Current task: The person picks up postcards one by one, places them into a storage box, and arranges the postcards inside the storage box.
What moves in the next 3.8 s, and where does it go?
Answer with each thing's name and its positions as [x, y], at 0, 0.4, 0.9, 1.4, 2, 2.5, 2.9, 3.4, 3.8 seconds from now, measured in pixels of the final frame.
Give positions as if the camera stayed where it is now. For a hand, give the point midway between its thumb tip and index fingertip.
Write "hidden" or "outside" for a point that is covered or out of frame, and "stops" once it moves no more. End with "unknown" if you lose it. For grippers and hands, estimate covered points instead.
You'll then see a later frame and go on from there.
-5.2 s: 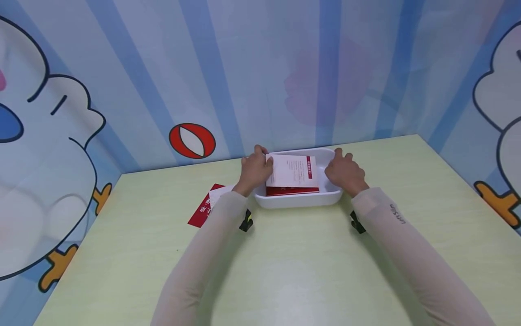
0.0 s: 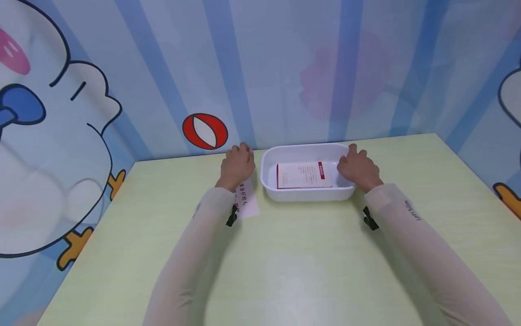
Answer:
left hand: [251, 152] [249, 160] [247, 171] [245, 181] [244, 182] [246, 179] [247, 173] [250, 169] unknown

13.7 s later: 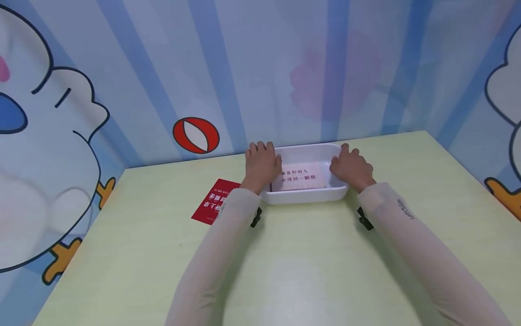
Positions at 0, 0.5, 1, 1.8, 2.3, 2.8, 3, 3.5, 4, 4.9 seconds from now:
red postcard with white lettering: [217, 201] [217, 201] [217, 201] [217, 201] [220, 202] [221, 201] [223, 202] [230, 200] [231, 199] [232, 194]
left hand: [273, 155] [260, 151] [250, 155] [240, 171] [240, 181] [239, 184] [240, 183] [240, 181] [240, 178] [238, 168]

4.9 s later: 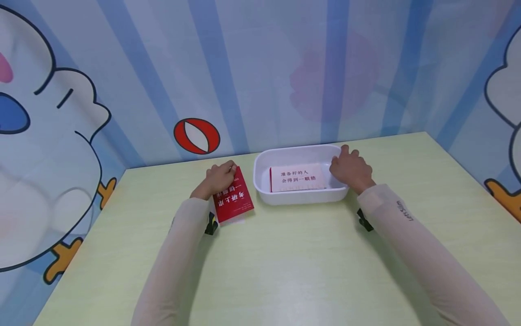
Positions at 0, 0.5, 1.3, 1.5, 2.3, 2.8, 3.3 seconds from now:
red postcard with white lettering: [232, 195] [237, 188] [261, 176] [267, 173] [279, 166] [291, 163] [295, 166]
left hand: [239, 168] [239, 161] [246, 154] [249, 152] [259, 145] [267, 146] [269, 148]

